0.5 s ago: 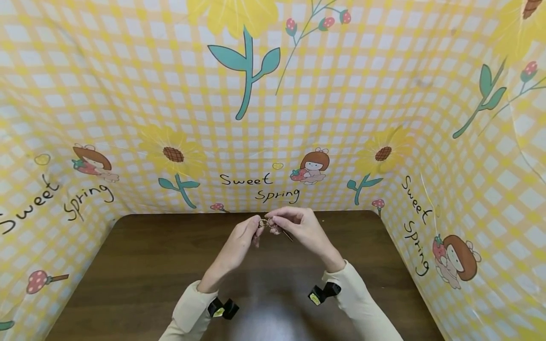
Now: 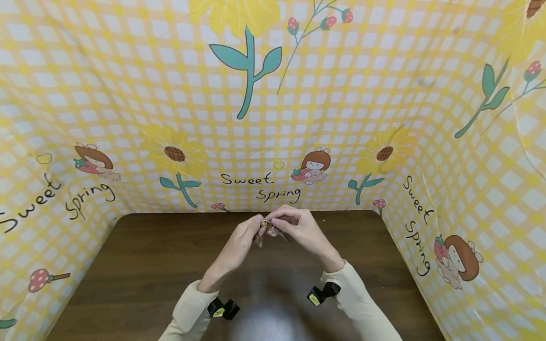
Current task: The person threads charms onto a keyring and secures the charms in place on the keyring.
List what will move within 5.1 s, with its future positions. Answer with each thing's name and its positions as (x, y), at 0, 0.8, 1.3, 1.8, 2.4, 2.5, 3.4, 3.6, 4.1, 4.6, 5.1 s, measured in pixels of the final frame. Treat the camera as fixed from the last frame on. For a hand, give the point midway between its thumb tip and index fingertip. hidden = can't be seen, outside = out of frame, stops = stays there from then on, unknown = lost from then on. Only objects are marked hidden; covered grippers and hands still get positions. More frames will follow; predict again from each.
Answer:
gold keyring with blue charm and key: (267, 225) (267, 226) (265, 226) (265, 227) (262, 228) (262, 228) (264, 229) (263, 231) (266, 229) (267, 224) (283, 226)

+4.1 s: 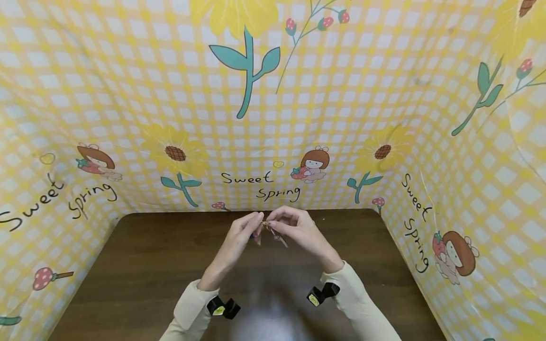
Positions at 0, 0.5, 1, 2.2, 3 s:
gold keyring with blue charm and key: (266, 226) (266, 222) (282, 223) (284, 223) (286, 226)
left hand: (252, 223) (253, 219) (249, 218) (233, 220) (234, 223)
right hand: (261, 222) (266, 215) (268, 212) (278, 217) (284, 218)

